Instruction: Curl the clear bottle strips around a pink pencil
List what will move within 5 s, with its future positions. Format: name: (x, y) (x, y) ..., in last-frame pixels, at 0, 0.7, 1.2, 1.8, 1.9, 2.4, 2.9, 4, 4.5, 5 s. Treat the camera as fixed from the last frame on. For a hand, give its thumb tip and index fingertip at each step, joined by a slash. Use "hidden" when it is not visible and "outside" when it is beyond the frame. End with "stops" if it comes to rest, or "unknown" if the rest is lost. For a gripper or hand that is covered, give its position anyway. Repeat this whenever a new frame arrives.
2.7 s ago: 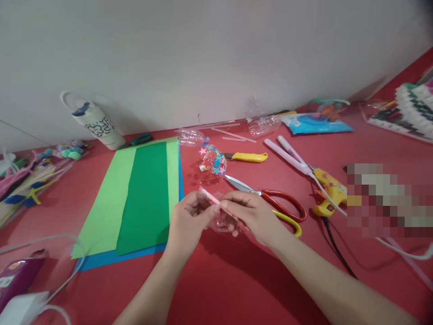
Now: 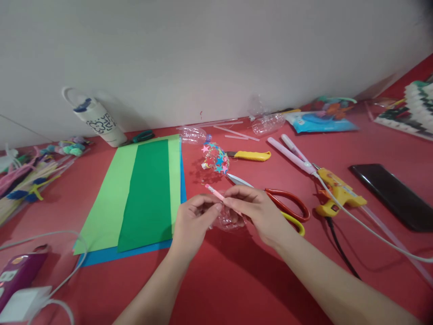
right hand: (224, 199)/(224, 203) (224, 198)/(225, 206) (225, 200)/(222, 212) (225, 201)/(225, 218) (225, 201)/(227, 217) (226, 198)/(230, 218) (225, 201)/(232, 216) (225, 203)/(232, 215) (223, 200)/(227, 207) (224, 207)/(226, 211)

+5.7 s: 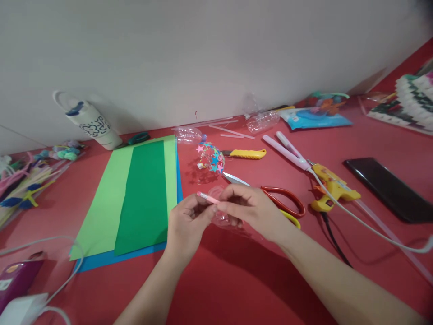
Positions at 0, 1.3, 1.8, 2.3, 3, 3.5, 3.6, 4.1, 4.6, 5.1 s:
pink pencil: (217, 202) (224, 194) (228, 189) (231, 187) (268, 169) (241, 184) (242, 186) (255, 176) (252, 173) (243, 178)
clear plastic bottle top cut into strips: (220, 211) (215, 202) (215, 201) (213, 194) (210, 187) stops
left hand: (217, 205)/(216, 207) (213, 204)/(210, 203) (215, 204)/(210, 203) (212, 203)/(209, 200) (206, 199)/(202, 199) (206, 199)/(201, 199) (207, 200)/(203, 199) (208, 200)/(203, 200) (208, 200)/(202, 199) (208, 202)/(202, 203)
right hand: (216, 205)/(223, 209) (224, 194)/(233, 205) (228, 190)/(240, 202) (227, 189)/(234, 195) (249, 173)/(250, 171) (237, 186)/(232, 186) (240, 185)/(233, 187) (247, 180)/(241, 180) (239, 181)/(239, 185) (238, 184)/(235, 189)

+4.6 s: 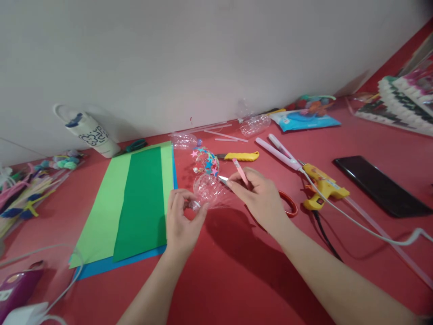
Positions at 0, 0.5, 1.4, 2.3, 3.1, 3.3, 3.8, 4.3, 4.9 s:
pink pencil: (243, 176) (235, 181) (229, 195) (211, 202) (205, 204) (205, 204) (208, 203) (210, 207) (211, 204)
clear plastic bottle top cut into strips: (206, 192) (203, 193) (206, 205) (206, 207) (206, 208) (206, 208) (208, 209) (207, 206) (210, 209)
left hand: (203, 203)/(197, 203) (203, 205)/(197, 206) (210, 208)/(211, 207) (209, 204)/(209, 207) (208, 204)/(206, 207) (207, 203)/(206, 206) (208, 204)/(208, 205) (211, 209)/(213, 202) (211, 209)/(212, 212)
right hand: (231, 183)/(231, 187) (230, 187)/(228, 191) (215, 202)/(213, 205) (218, 207)/(209, 198) (216, 207)/(209, 206) (216, 205)/(209, 207) (215, 205)/(209, 207) (211, 207)/(216, 208) (213, 201)/(215, 208)

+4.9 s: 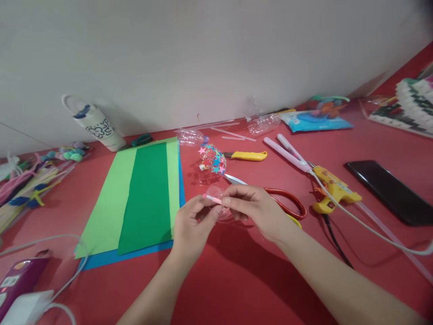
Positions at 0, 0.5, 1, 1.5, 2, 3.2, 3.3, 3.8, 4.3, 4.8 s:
clear plastic bottle top cut into strips: (219, 207) (219, 208) (218, 206) (217, 205) (223, 212) stops

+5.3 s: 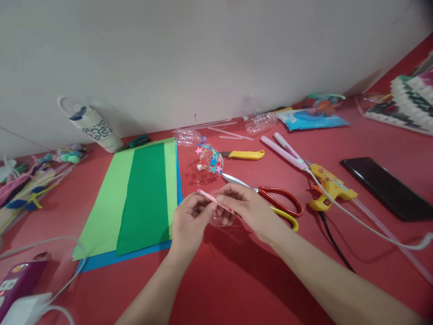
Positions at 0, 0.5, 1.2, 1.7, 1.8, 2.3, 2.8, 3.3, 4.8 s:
right hand: (216, 197)/(217, 204) (216, 200)/(217, 206) (219, 202)/(218, 207) (217, 198)/(218, 204) (217, 198)/(217, 205) (221, 200)/(216, 202) (220, 200)/(218, 203) (219, 203)/(215, 203) (220, 206)/(224, 213)

